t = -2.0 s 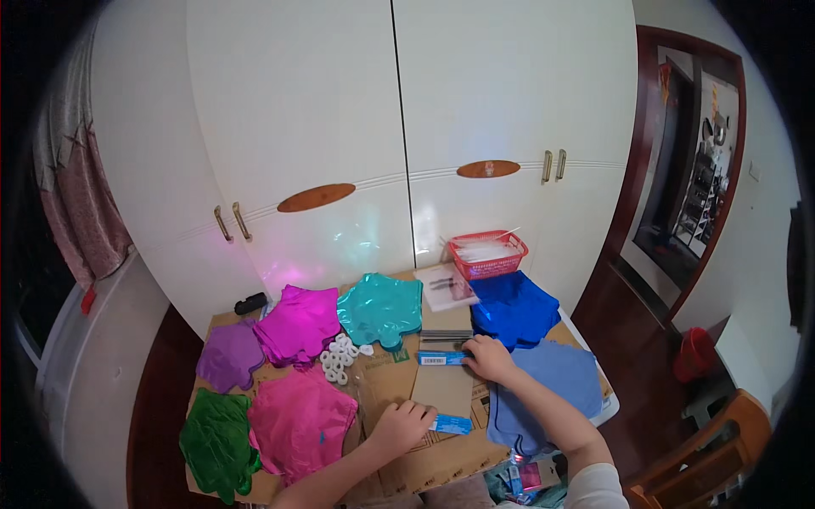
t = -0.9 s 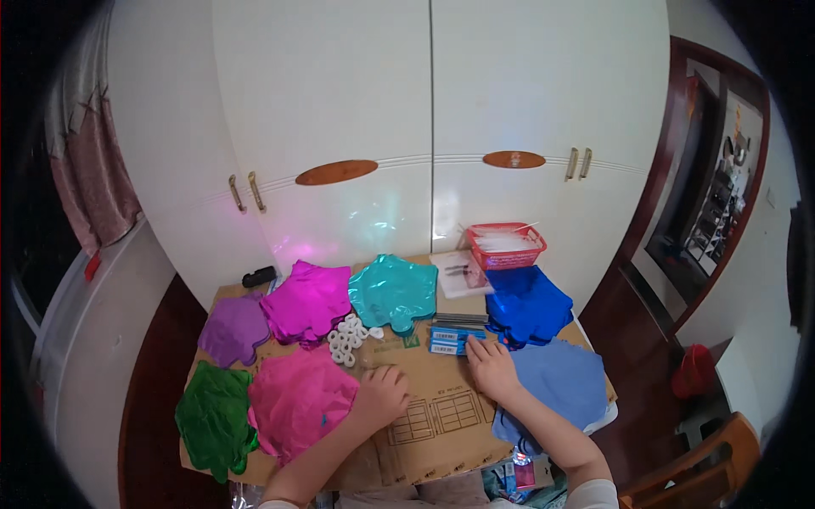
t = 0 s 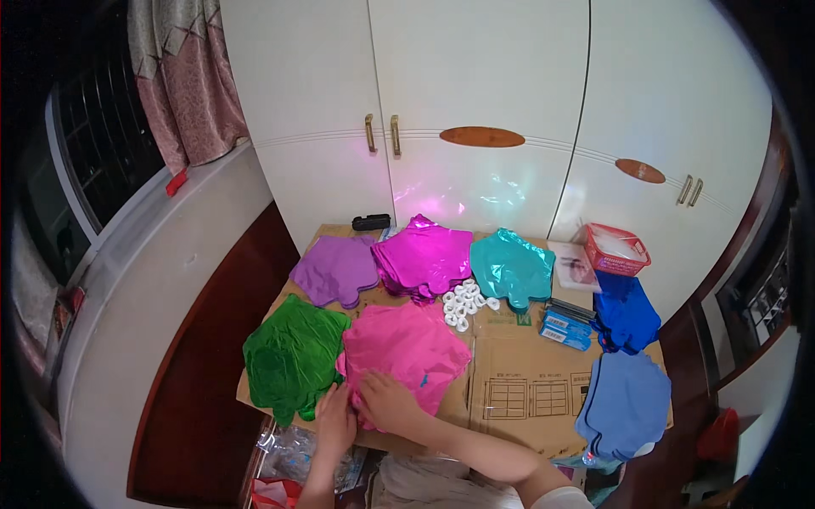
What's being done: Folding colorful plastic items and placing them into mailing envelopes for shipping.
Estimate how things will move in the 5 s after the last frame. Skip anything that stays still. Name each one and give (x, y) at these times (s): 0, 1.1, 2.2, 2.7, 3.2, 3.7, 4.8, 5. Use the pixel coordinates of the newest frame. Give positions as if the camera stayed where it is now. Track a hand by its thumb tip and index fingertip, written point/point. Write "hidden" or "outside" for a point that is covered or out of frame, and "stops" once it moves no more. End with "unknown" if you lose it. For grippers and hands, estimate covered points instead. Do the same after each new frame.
pink-topped bunch of foil star balloons: (405, 356) (405, 356) (401, 352) (592, 304) (636, 388) (629, 394) (736, 349) (658, 291)
light blue foil star balloon: (627, 402) (627, 402) (627, 402) (627, 402) (627, 402) (627, 402) (755, 363) hidden
left hand: (350, 411)/(346, 386) (340, 460)/(338, 457) (372, 393)/(372, 378) (384, 406)/(381, 375) (491, 421)/(498, 410) (565, 419)/(576, 407) (586, 427)/(593, 408) (588, 408)/(592, 392)
right hand: (360, 401)/(366, 377) (350, 464)/(352, 454) (380, 376)/(386, 376) (653, 303)/(654, 303) (600, 428)/(601, 424) (587, 427)/(590, 424) (712, 339)/(713, 327) (631, 322)/(628, 317)

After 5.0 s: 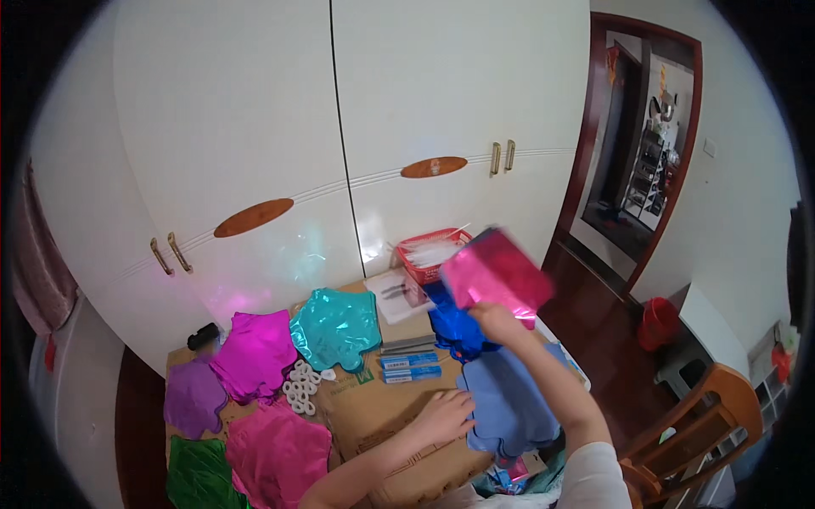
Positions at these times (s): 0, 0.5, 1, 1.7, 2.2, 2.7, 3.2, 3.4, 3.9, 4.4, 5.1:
pink-topped bunch of foil star balloons: (497, 276) (469, 305) (474, 306) (477, 305) (494, 290) (391, 243) (328, 322) (328, 321) (325, 320) (329, 254) (259, 346)
stack of clear plastic bags: (399, 295) (390, 292) (393, 294) (400, 310) (403, 307) (395, 318) stops
left hand: (475, 422)/(471, 406) (412, 322)/(408, 317) (415, 313)/(414, 312) (406, 337)/(400, 336) (433, 332)/(438, 328) (353, 350)/(348, 338) (316, 385)/(312, 367) (322, 390)/(318, 373) (329, 372)/(323, 363) (329, 374)/(322, 363) (253, 404)/(243, 392)
right hand: (480, 320)/(475, 316) (450, 331)/(454, 330) (453, 326)/(458, 330) (451, 324)/(456, 331) (518, 288)/(523, 289) (361, 287)/(358, 283) (332, 371)/(335, 363) (331, 361)/(334, 358) (339, 319)/(343, 320) (326, 237)/(328, 232) (264, 387)/(265, 381)

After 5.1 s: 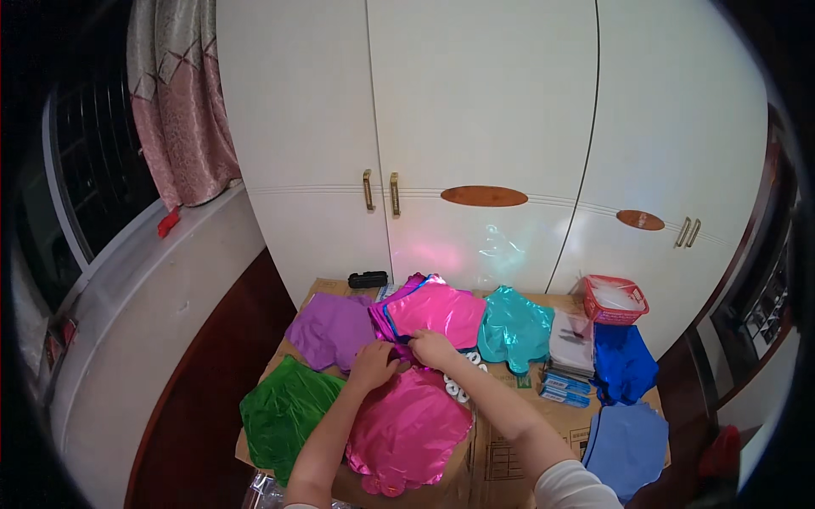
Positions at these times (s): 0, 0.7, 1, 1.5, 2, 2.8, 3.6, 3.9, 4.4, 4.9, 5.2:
pink-topped bunch of foil star balloons: (434, 313) (436, 310) (438, 310) (437, 311) (436, 307) (389, 225) (337, 323) (337, 323) (337, 321) (375, 269) (306, 283)
left hand: (397, 362)/(391, 347) (405, 351)/(407, 336) (406, 352)/(409, 338) (404, 348)/(406, 337) (404, 361)/(403, 346) (391, 360)/(385, 348) (315, 377)/(307, 361) (318, 373)/(311, 357) (318, 373)/(314, 359) (328, 363)/(323, 355) (311, 376)/(305, 364)
right hand: (413, 350)/(416, 346) (415, 342)/(420, 338) (417, 344)/(420, 338) (413, 343)/(420, 337) (461, 292)/(462, 291) (380, 274)/(372, 263) (326, 360)/(330, 359) (325, 359)/(330, 353) (324, 355)/(332, 350) (393, 253)/(396, 252) (305, 330)/(298, 326)

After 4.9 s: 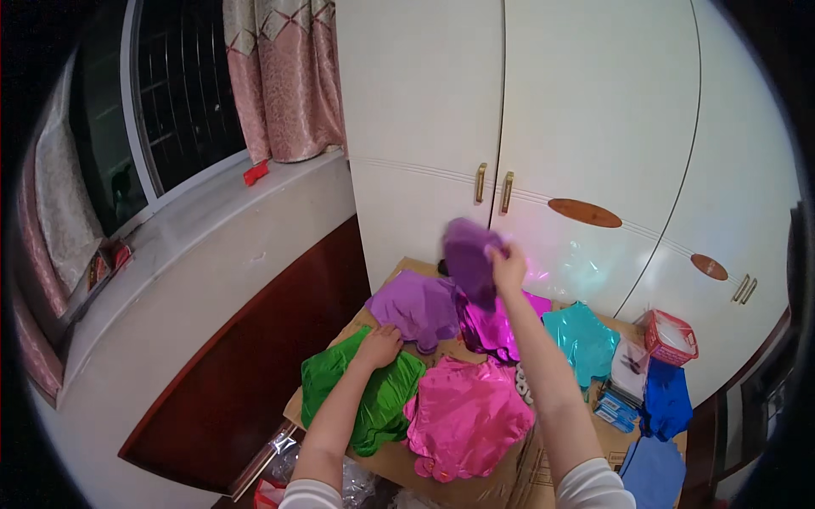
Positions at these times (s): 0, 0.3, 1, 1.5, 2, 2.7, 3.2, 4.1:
pink-topped bunch of foil star balloons: (471, 260) (419, 258) (364, 375) (362, 376) (368, 372) (597, 368) (549, 477) (526, 484)
left hand: (400, 342)/(396, 333) (383, 351)/(378, 339) (315, 407)/(314, 392) (318, 417)/(317, 409) (332, 415)/(325, 405) (437, 455)/(432, 426) outside outside
right hand: (491, 249)/(494, 248) (406, 304)/(400, 298) (334, 425)/(341, 421) (332, 415)/(337, 409) (334, 395)/(337, 395) (584, 445)/(590, 430) outside/(509, 503) (556, 441)/(561, 424)

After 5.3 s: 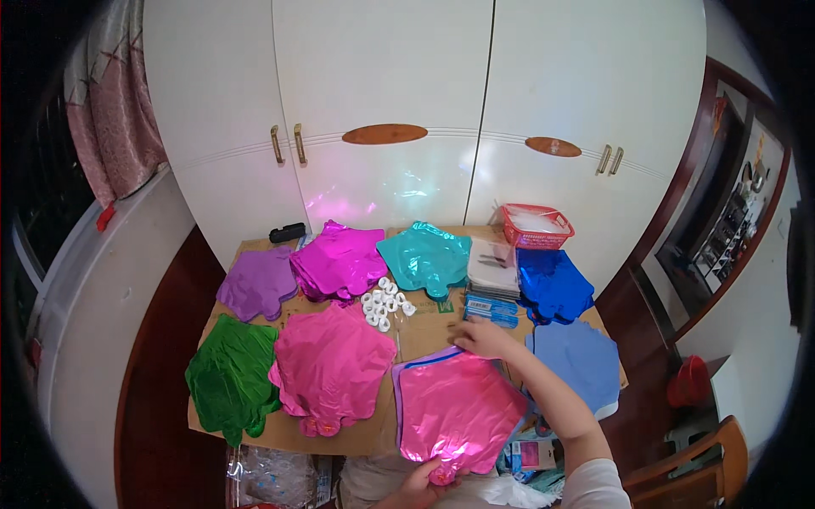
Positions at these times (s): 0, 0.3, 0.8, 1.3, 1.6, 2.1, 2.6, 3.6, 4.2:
pink-topped bunch of foil star balloons: (456, 408) (456, 410) (448, 406) (444, 412) (449, 412) (439, 411) (430, 418) (437, 415) (435, 410)
right hand: (460, 342)/(458, 336) (468, 346)/(470, 335) (450, 344)/(454, 339) (442, 346)/(443, 344) (441, 349)/(442, 347) (439, 334)/(439, 344) (411, 348)/(425, 343) (425, 348)/(433, 348) (423, 348)/(430, 350)

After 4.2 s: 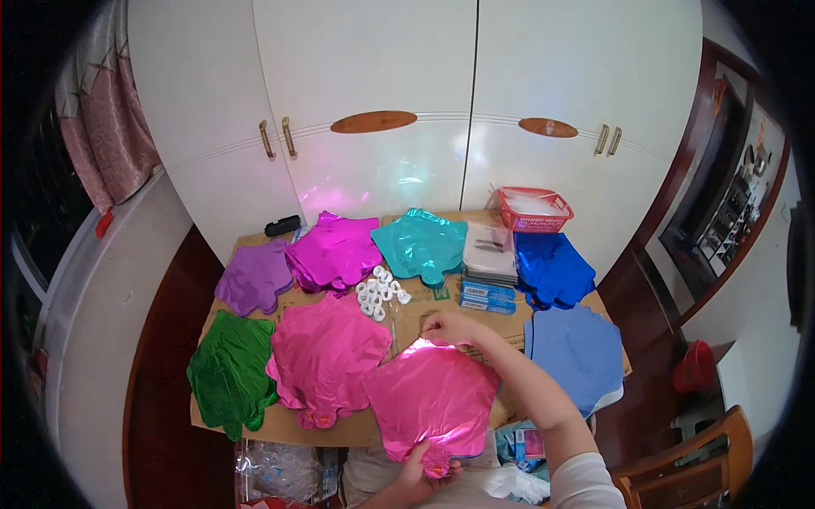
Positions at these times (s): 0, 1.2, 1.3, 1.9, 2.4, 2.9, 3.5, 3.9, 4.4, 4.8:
pink-topped bunch of foil star balloons: (433, 400) (444, 371) (445, 370) (447, 373) (461, 372) (462, 372) (459, 371) (448, 374) (461, 364) (452, 371)
light blue foil star balloon: hidden hidden hidden hidden hidden hidden hidden (417, 330) (424, 396) (355, 347)
left hand: (427, 441)/(451, 455) (443, 424)/(451, 431) (444, 425)/(452, 431) (405, 397)/(390, 389) (430, 394)/(418, 392) (443, 395)/(428, 396) (418, 399)/(401, 392) (403, 398)/(399, 393) (402, 387)/(400, 389) (317, 361)/(318, 353)
right hand: (419, 337)/(427, 338) (438, 372)/(442, 351) (437, 377)/(440, 355) (437, 383)/(434, 358) (437, 387)/(437, 365) (442, 368)/(450, 370) (438, 391)/(446, 370) (457, 441)/(448, 420) (476, 407)/(476, 402) (465, 433)/(458, 422)

